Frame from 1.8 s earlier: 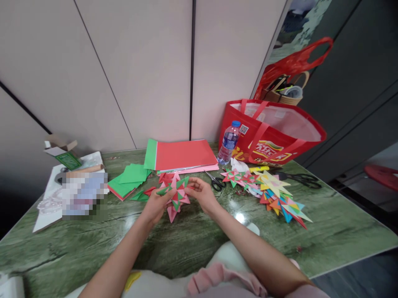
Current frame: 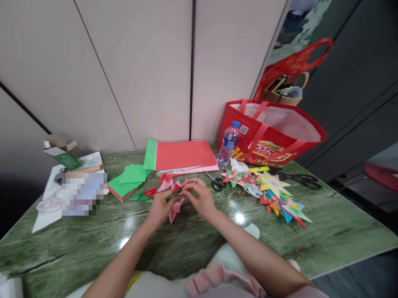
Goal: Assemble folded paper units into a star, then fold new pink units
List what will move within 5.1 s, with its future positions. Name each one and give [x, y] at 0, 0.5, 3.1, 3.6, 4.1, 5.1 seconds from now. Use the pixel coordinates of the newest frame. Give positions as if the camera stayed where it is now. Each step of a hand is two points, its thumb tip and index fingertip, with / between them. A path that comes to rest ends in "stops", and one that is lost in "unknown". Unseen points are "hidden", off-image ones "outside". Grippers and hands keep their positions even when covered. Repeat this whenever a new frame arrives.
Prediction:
pink, green and red paper star: [176, 192] [175, 193] [171, 185] [171, 185] [171, 187] [171, 191]
left hand: [182, 196]/[184, 195] [181, 196]/[183, 195] [169, 184]/[168, 183] [169, 185]/[168, 182] unknown

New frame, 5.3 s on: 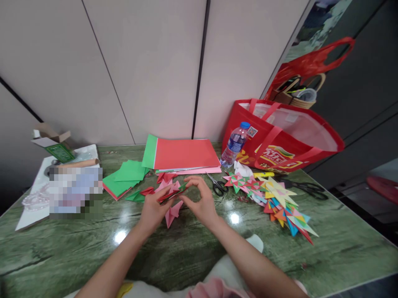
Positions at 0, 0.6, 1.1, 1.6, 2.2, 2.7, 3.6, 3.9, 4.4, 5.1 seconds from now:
pink, green and red paper star: [170, 195] [171, 197] [173, 196] [175, 199] [176, 200] [176, 201] [178, 199] [177, 199] [176, 203] [175, 205]
left hand: [178, 199]/[179, 189] [180, 201]/[178, 186] [177, 199]/[177, 191] [175, 200]/[180, 198] [173, 200]/[178, 200] [174, 199]/[177, 202] [175, 197]/[174, 199] stops
right hand: [182, 195]/[185, 189] [182, 197]/[180, 195] [182, 196]/[182, 197] [184, 197]/[181, 199] [183, 202]/[179, 201] [185, 198]/[178, 200] [182, 199]/[176, 197] [182, 199]/[176, 198] [180, 200]/[175, 200] [176, 205]/[176, 198]

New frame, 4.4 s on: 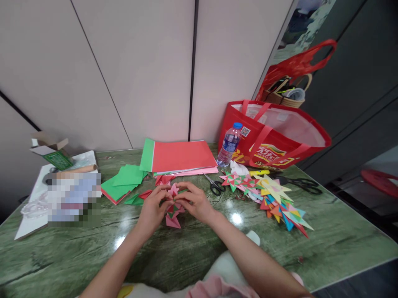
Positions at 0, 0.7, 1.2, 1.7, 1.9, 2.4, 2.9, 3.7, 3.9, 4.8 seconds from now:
pink, green and red paper star: [173, 204] [173, 206] [173, 207] [172, 208] [172, 209] [171, 209] [172, 207] [173, 198] [172, 198] [170, 196]
left hand: [172, 200]/[172, 203] [172, 198]/[171, 202] [171, 204]/[172, 205] [173, 200]/[172, 202] [172, 201]/[172, 203] [171, 205]/[172, 208] [175, 202]/[172, 185] [173, 193]/[171, 196] [171, 190]/[170, 194] [172, 195]/[171, 195]
right hand: [177, 201]/[173, 201] [174, 206]/[174, 200] [175, 207]/[175, 207] [175, 202]/[174, 200] [175, 203]/[175, 203] [174, 207]/[175, 209] [174, 205]/[179, 193] [179, 195]/[180, 190] [178, 196]/[180, 191] [176, 203]/[174, 190]

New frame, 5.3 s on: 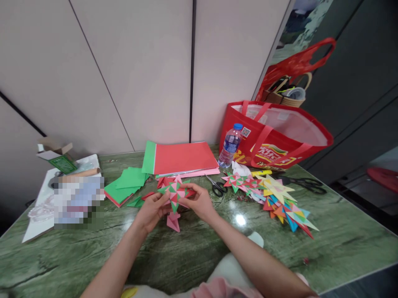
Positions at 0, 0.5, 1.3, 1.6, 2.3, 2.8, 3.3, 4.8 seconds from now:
pink, green and red paper star: [174, 193] [174, 198] [175, 191] [175, 190] [174, 184] [174, 186] [173, 191] [229, 182]
left hand: [173, 195]/[172, 197] [174, 195]/[174, 200] [175, 196]/[176, 197] [173, 195]/[174, 194] [171, 191]/[170, 188] [169, 191]/[165, 190] [163, 189]/[161, 182] [173, 226]/[177, 212]
right hand: [178, 202]/[180, 189] [177, 206]/[176, 191] [178, 202]/[178, 189] [180, 199]/[185, 179] [175, 207]/[173, 202] [186, 190]/[186, 190] [182, 194]/[184, 202] outside

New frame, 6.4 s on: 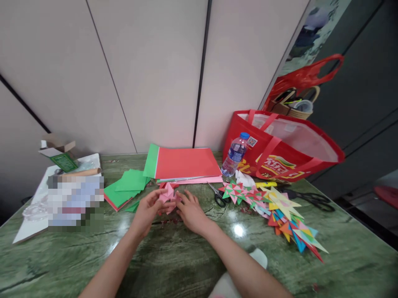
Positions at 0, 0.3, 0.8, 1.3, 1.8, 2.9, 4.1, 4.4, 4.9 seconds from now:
pink folded paper unit: [166, 194] [163, 197] [176, 211] [169, 203] [171, 203] [145, 196] [168, 201] stops
pink folded paper unit: [173, 204] [175, 211] [186, 204] [185, 193] [181, 198] [177, 206] [174, 212] stops
red folded paper unit: [149, 204] [149, 204] [149, 204] [149, 204] [149, 204] [149, 204] [179, 201] stops
left hand: [168, 198]/[168, 190] [169, 200]/[165, 199] [182, 214]/[178, 215] [175, 203]/[170, 203] [177, 206]/[170, 207] [150, 194]/[148, 199] [174, 201]/[173, 205] [174, 202]/[169, 209] [175, 204]/[170, 205]
right hand: [179, 211]/[172, 202] [179, 210]/[178, 210] [186, 207]/[184, 196] [188, 192]/[190, 184] [185, 197]/[182, 186] [185, 203]/[179, 198] [183, 197]/[185, 196] [186, 194]/[186, 193] [182, 199]/[181, 195]

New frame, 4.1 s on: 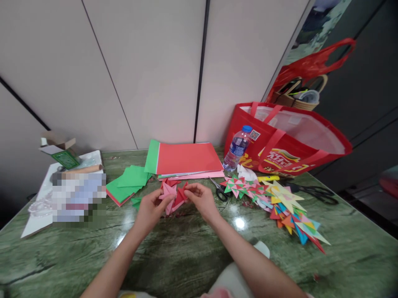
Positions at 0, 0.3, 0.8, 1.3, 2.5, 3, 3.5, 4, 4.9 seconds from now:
pink folded paper unit: [169, 196] [168, 197] [169, 197] [169, 197] [172, 200] [172, 203] [175, 206] [177, 205] [177, 204]
left hand: [175, 196]/[174, 200] [175, 197]/[171, 204] [176, 199]/[171, 199] [170, 194]/[168, 193] [176, 198]/[171, 202] [177, 198]/[171, 193] [176, 200]/[173, 198] stops
right hand: [184, 192]/[186, 191] [187, 189]/[187, 188] [183, 194]/[182, 190] [181, 198]/[181, 191] [181, 199]/[178, 189] [179, 201]/[176, 185] [180, 202]/[175, 187] [181, 200]/[178, 188] [180, 202]/[178, 185]

